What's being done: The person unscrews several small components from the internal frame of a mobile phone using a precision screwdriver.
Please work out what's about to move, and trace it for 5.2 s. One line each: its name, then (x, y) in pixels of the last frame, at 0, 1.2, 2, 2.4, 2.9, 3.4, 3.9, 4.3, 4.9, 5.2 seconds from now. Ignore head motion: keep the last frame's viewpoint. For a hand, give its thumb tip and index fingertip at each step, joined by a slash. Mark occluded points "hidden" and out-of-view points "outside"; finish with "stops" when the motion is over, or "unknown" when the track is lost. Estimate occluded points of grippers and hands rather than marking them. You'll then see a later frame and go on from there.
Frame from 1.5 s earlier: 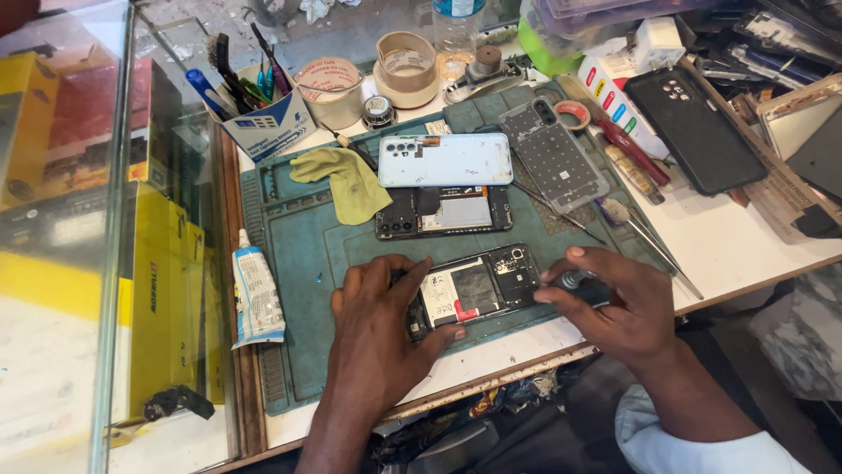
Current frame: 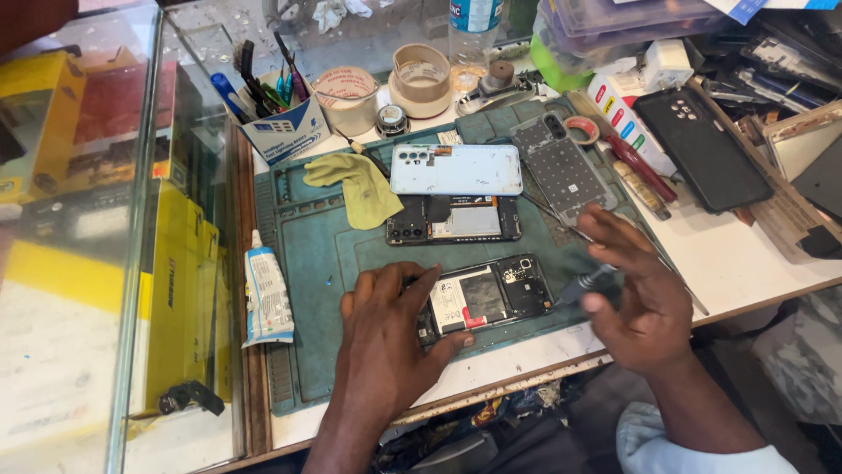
grey precision screwdriver: (583, 284) (579, 283) (579, 290) (582, 284) (581, 283) (608, 267) (593, 273) (592, 275) (594, 278) (587, 279)
left hand: (465, 347)/(435, 266) (482, 327)/(428, 241) (478, 336)/(443, 264) stops
right hand: (587, 296)/(595, 250) (588, 288)/(587, 241) (575, 311)/(589, 267) (586, 296)/(600, 252) (568, 313)/(593, 241) (599, 290)/(629, 209) (583, 296)/(606, 226) (582, 300)/(604, 227) (577, 301)/(599, 238) (582, 309)/(587, 244)

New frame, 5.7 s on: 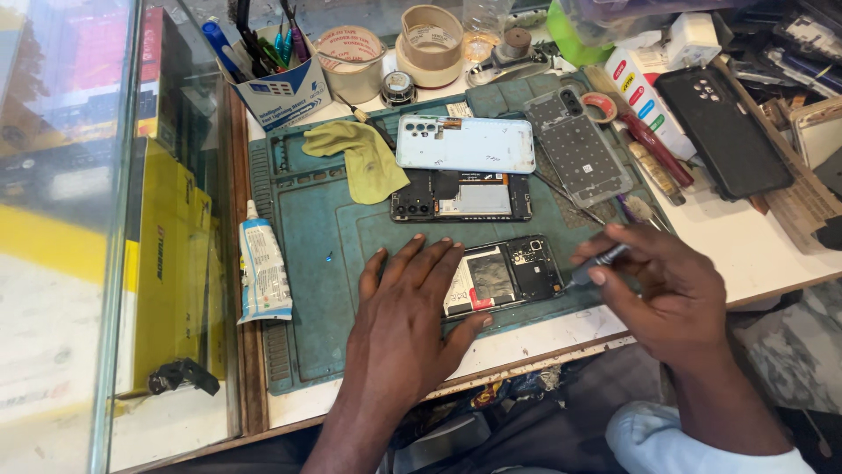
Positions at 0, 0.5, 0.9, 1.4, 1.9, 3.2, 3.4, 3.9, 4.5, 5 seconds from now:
grey precision screwdriver: (596, 263) (605, 259) (597, 264) (595, 262) (602, 269) (653, 237) (598, 255) (579, 268) stops
right hand: (595, 278)/(608, 224) (588, 282)/(605, 220) (593, 285)/(606, 216) (592, 283)/(607, 212) (590, 293)/(612, 211) (623, 246)/(646, 218) (574, 275)/(622, 213) (553, 284)/(580, 230) (542, 279)/(568, 217) (554, 283)/(567, 229)

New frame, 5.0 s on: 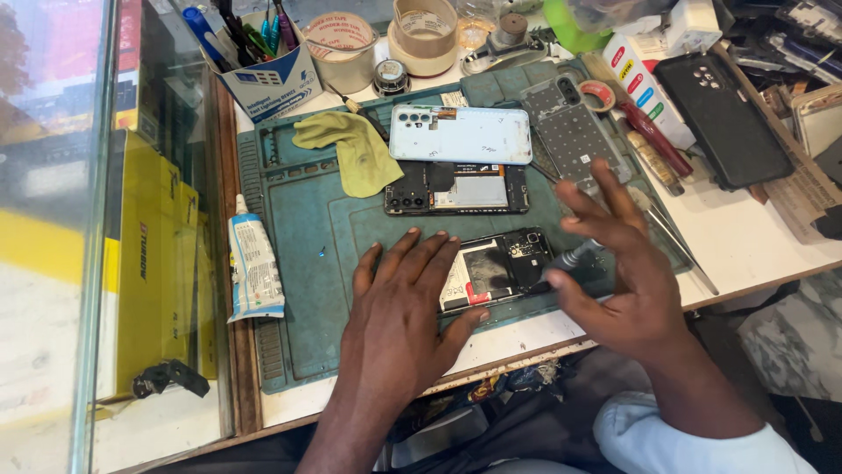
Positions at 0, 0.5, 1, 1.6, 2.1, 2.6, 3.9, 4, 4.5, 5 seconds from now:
grey precision screwdriver: (572, 257) (562, 258) (564, 267) (566, 253) (566, 265) (567, 261) (666, 209) (662, 208) (620, 227) (569, 246)
right hand: (550, 275)/(563, 221) (562, 272)/(550, 225) (585, 273)/(552, 239) (551, 270)/(554, 220) (590, 272)/(564, 227) (592, 258)/(563, 223) (644, 221)/(653, 201) (640, 219)/(648, 198) (595, 244)/(630, 182) (549, 266)/(571, 201)

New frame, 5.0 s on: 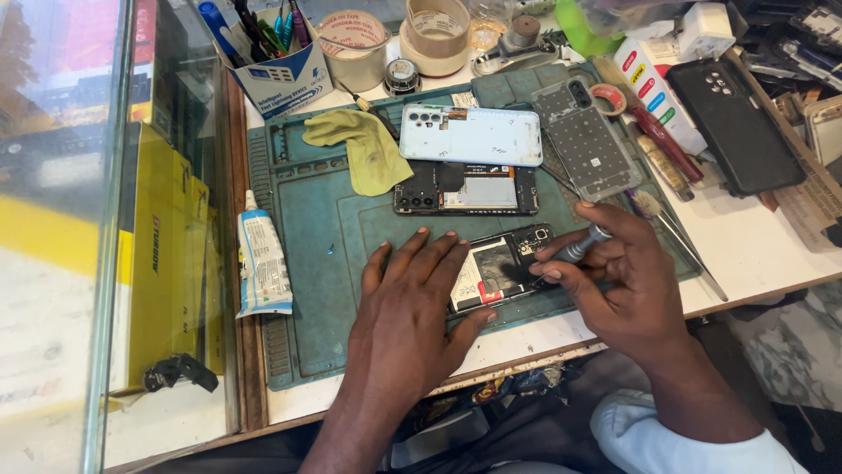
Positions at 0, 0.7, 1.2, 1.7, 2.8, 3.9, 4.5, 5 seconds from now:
grey precision screwdriver: (576, 249) (580, 255) (580, 251) (582, 252) (568, 268) (571, 257) (573, 249) (577, 250)
right hand: (555, 269)/(580, 204) (538, 270)/(593, 216) (549, 266)/(592, 212) (548, 267)/(592, 212) (586, 268)/(572, 241) (566, 283)/(586, 219) (569, 266)/(583, 196) (574, 268)/(587, 203)

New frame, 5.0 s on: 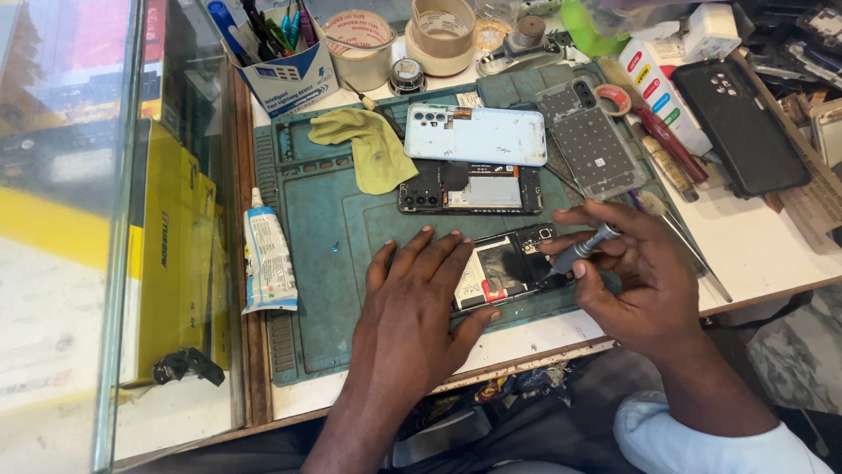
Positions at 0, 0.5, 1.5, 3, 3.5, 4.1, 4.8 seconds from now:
right hand: (577, 268)/(591, 203) (574, 270)/(586, 209) (590, 263)/(577, 228) (570, 282)/(571, 233) (574, 273)/(590, 201) (576, 274)/(593, 207) (578, 273)/(598, 213)

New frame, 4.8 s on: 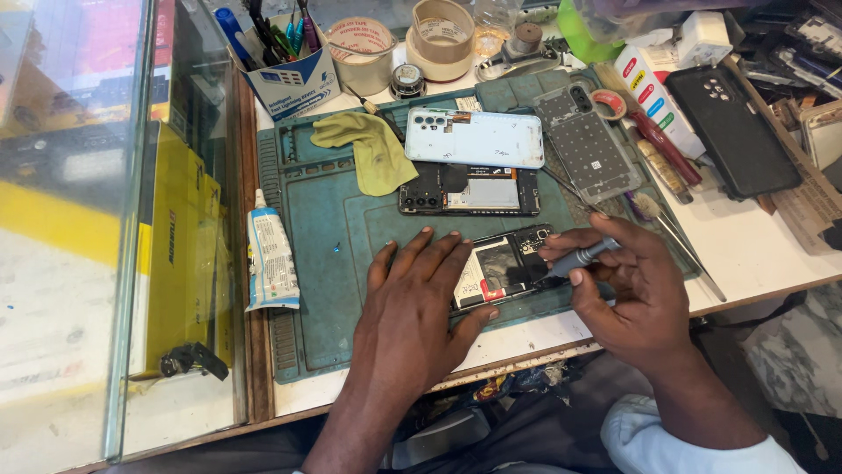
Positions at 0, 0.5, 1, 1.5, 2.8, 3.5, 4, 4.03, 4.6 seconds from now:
grey precision screwdriver: (580, 258) (592, 257) (560, 287) (539, 281) (549, 287) (549, 308) (581, 316) (578, 314) (570, 318)
left hand: (489, 311)/(461, 241) (490, 312)/(461, 242) (489, 313)/(462, 241) (491, 313)/(465, 240) (514, 299)/(514, 293) (511, 311)/(511, 302) (509, 300)/(506, 296) (509, 301)/(507, 296) (508, 311)/(514, 307)
right hand: (575, 275)/(595, 215) (582, 274)/(606, 210) (550, 295)/(546, 271) (539, 302)/(547, 268) (535, 295)/(532, 284) (525, 309)/(539, 298) (544, 315)/(545, 316) (542, 314)/(543, 307) (545, 322)/(548, 303)

